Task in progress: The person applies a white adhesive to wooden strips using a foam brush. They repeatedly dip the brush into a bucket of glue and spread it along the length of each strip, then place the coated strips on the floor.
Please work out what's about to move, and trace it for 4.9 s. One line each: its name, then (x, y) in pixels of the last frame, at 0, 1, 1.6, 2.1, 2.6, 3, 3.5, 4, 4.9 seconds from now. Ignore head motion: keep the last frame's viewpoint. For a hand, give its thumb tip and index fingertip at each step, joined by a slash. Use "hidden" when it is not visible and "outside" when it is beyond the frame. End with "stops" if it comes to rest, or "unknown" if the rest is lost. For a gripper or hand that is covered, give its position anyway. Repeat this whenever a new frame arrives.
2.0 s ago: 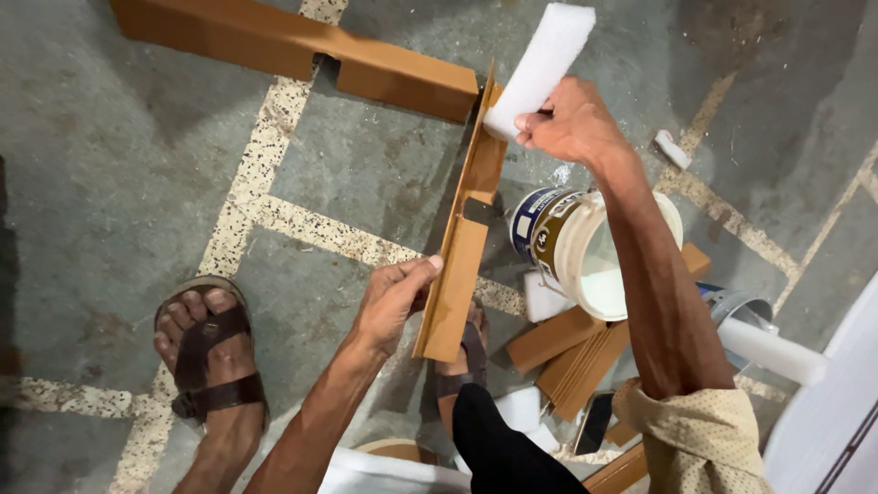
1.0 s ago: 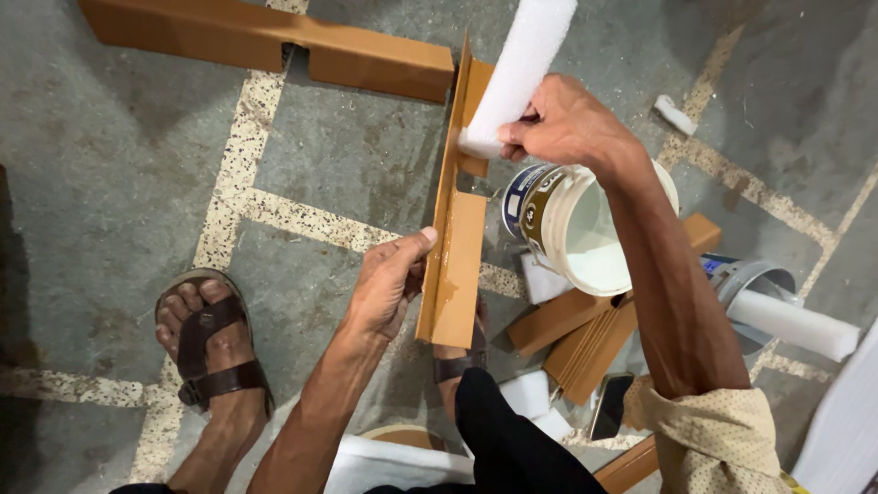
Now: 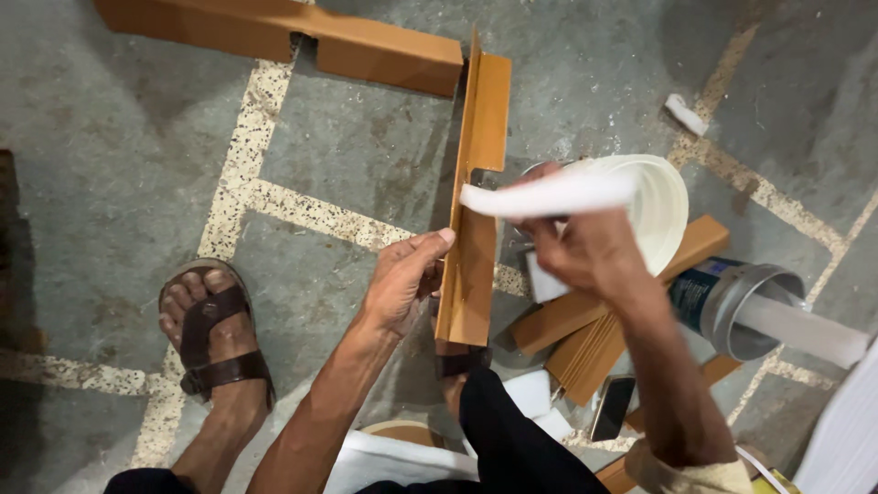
white foam strip brush: (549, 195) (641, 59) (606, 27) (588, 76) (608, 69) (574, 150) (506, 213) (567, 179) (652, 266)
brown notched angle strip: (473, 185) (468, 196) (460, 189) (461, 192) (463, 190) (466, 188) (467, 186) (464, 185) (460, 135)
left hand: (445, 233)/(456, 250) (433, 238)/(446, 253) (417, 237)/(440, 242) (416, 240)/(441, 245) (418, 243)/(443, 241) (428, 242)/(447, 246) (435, 244)/(446, 241) (433, 246)/(444, 240) (441, 209)/(443, 177)
right hand: (535, 214)/(518, 201) (590, 116)/(589, 119) (570, 68)/(563, 70) (559, 123)/(551, 128) (605, 105)/(585, 111) (529, 215)/(527, 206) (499, 229)/(491, 205) (516, 211)/(522, 196) (553, 262)/(558, 243)

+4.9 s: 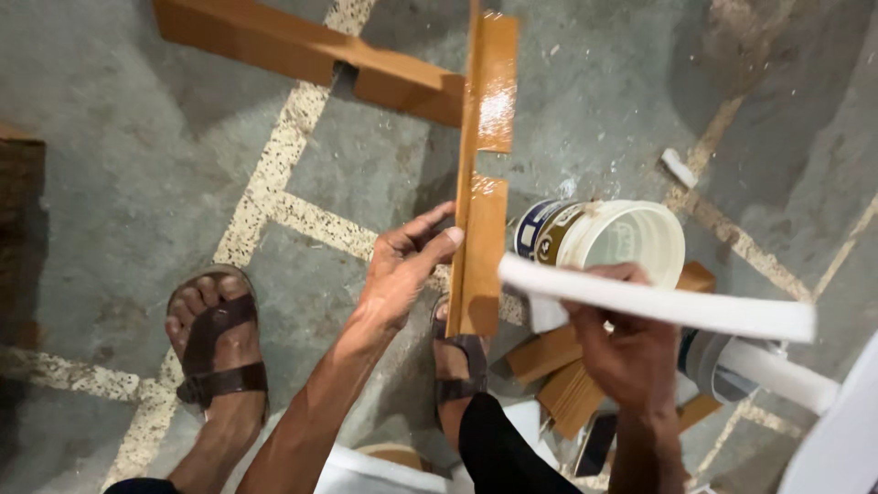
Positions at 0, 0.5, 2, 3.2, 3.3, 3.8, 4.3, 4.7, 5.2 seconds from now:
white foam strip brush: (656, 302) (538, 144) (508, 287) (751, 325) (748, 325) (710, 340) (692, 342) (766, 349) (492, 142)
brown notched angle strip: (479, 167) (450, 166) (440, 144) (427, 141) (429, 139) (434, 139) (433, 137) (434, 138) (423, 146)
left hand: (456, 235)/(458, 204) (429, 234)/(428, 206) (422, 211)/(404, 181) (404, 203)/(404, 184) (407, 201)/(408, 181) (409, 202)/(408, 182) (409, 204)/(410, 183) (413, 207)/(409, 186) (405, 214)/(412, 205)
right hand: (563, 292)/(569, 274) (505, 176)/(502, 165) (487, 307)/(463, 294) (710, 293)/(721, 300) (709, 294)/(722, 299) (683, 298)/(703, 301) (681, 319)/(698, 309) (737, 314)/(745, 307) (486, 173)/(468, 143)

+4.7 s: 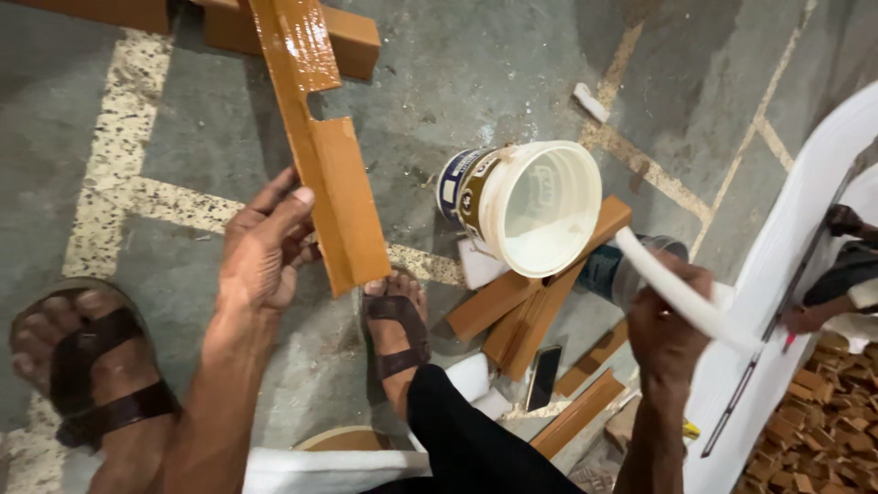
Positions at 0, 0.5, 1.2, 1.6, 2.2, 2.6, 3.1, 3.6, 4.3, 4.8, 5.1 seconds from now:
white foam strip brush: (683, 294) (377, 114) (456, 123) (352, 129) (428, 279) (398, 153) (378, 208) (419, 309) (599, 305) (619, 296) (646, 297)
brown notched angle strip: (313, 115) (304, 126) (293, 124) (288, 131) (299, 127) (295, 124) (291, 124) (311, 118) outside stops
brown notched angle strip: (217, 16) (217, 16) (217, 16) (217, 16) (217, 16) (217, 16) (217, 16) (217, 16) (217, 16) outside outside
left hand: (304, 200)/(303, 173) (299, 208)/(311, 195) (293, 212)/(305, 195) (289, 209)/(304, 193) (288, 203)/(302, 187) (282, 199)/(295, 184) (284, 197)/(295, 180) (295, 187)/(292, 145) outside outside outside
right hand: (655, 263)/(661, 255) (377, 151)/(349, 118) (419, 191)/(403, 191) (349, 166)/(325, 158) (395, 294)/(373, 285) (383, 189)/(369, 188) (369, 219)/(348, 210) (385, 317)/(374, 301) (525, 283)/(538, 268) (560, 275)/(568, 266) (586, 272)/(596, 267)

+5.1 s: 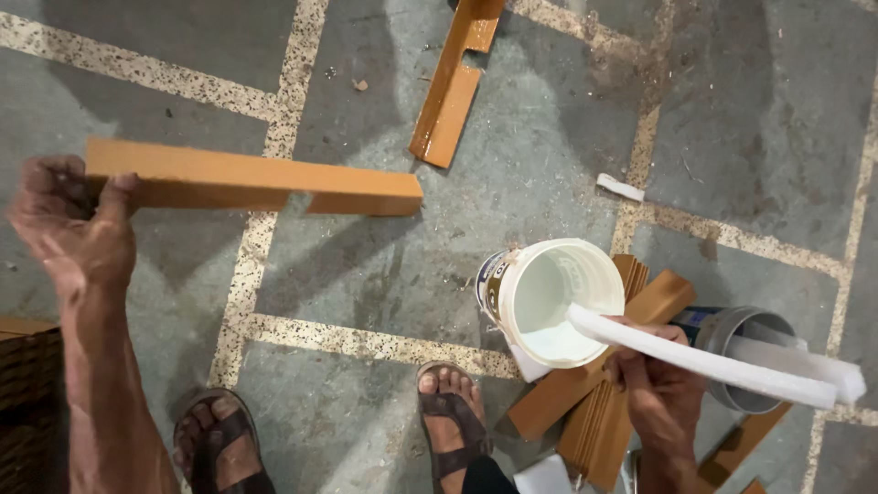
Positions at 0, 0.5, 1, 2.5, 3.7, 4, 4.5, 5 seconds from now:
white foam strip brush: (700, 362) (691, 359) (689, 354) (666, 352) (662, 335) (657, 329) (648, 330) (658, 318)
brown notched angle strip: (274, 182) (390, 232) (323, 223) (391, 268) (372, 326) (377, 318) stops
left hand: (122, 181)/(96, 183) (314, 255)/(311, 239) (147, 253)/(177, 149) (401, 290)/(350, 251) (445, 238)/(396, 194) (442, 249)/(401, 203) (374, 352)/(309, 329) (397, 351)/(328, 320)
right hand: (626, 345)/(635, 338) (623, 346)/(628, 334) (624, 343)/(629, 336) (608, 338)/(622, 324) (601, 321)/(619, 304) (596, 318)/(612, 300) (589, 325)/(602, 311) (598, 314)/(611, 294)

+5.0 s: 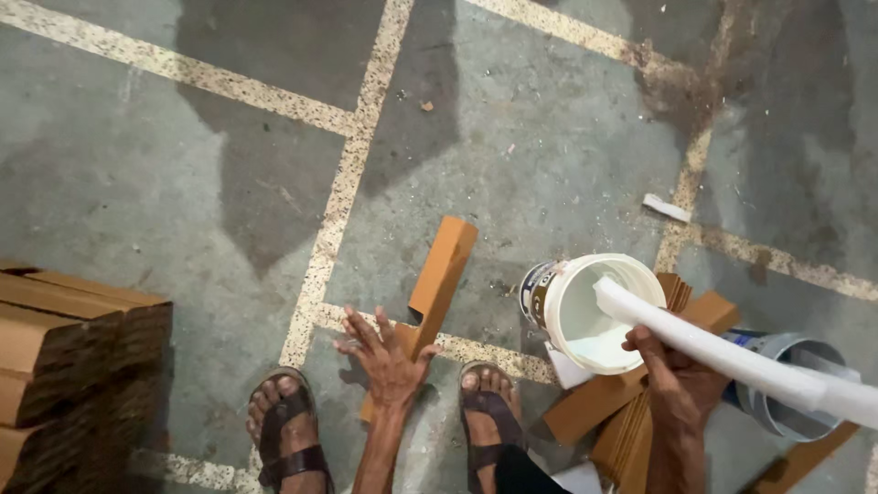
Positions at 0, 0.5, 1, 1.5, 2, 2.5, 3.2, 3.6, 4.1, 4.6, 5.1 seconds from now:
white foam strip brush: (707, 346) (702, 340) (688, 322) (596, 293) (643, 293) (708, 306) (647, 324) (663, 274) (593, 361) (708, 361) (653, 275)
brown notched angle strip: (423, 316) (423, 316) (423, 316) (428, 321) (429, 339) (426, 349) (450, 339) (482, 346) (492, 377) (511, 396) (517, 395)
left hand: (437, 350)/(377, 313) (485, 255)/(430, 215) (469, 251)/(413, 215) (437, 364)/(408, 329) (441, 370)/(414, 348) (443, 380)/(416, 363) (450, 411)/(482, 392) (479, 450)/(490, 423) outside/(493, 436) outside/(509, 451) outside/(514, 449)
right hand: (642, 335)/(658, 317) (642, 327)/(658, 310) (632, 320)/(648, 302) (585, 300)/(589, 295) (624, 320)/(624, 320) (690, 325)/(686, 333) (647, 334)/(639, 339) (630, 307)/(621, 298) (569, 326)/(577, 288) (642, 332)/(667, 333) (607, 293)/(587, 276)

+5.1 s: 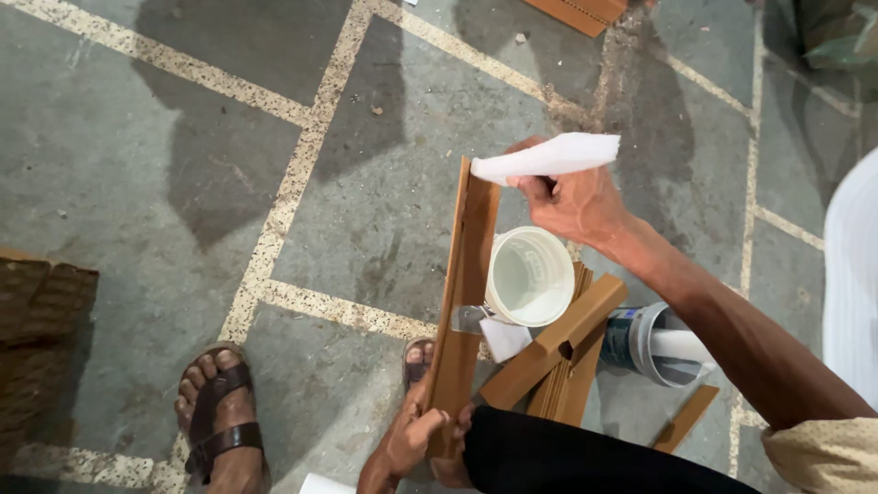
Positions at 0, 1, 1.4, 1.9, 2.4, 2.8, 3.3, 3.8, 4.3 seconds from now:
white foam strip brush: (546, 156) (555, 50) (558, 171) (550, 123) (500, 222) (482, 278) (455, 215) (423, 239) (458, 229)
brown notched angle strip: (460, 313) (475, 187) (478, 185) (466, 194) (446, 192) (428, 210) (407, 256) stops
left hand: (443, 416)/(460, 363) (461, 283)/(481, 264) (461, 276)/(482, 259) (451, 262)/(473, 248) (421, 259)/(454, 244) (413, 263)/(429, 240) (399, 272)/(422, 271) (405, 278)/(421, 278) (398, 279)/(414, 277)
right hand: (520, 177)/(506, 165) (534, 74)/(518, 57) (534, 196)/(516, 182) (518, 146)/(505, 132) (487, 238)/(462, 211) (475, 287)/(449, 282) (446, 240)/(439, 235) (428, 253)/(413, 252) (453, 260)/(448, 259)

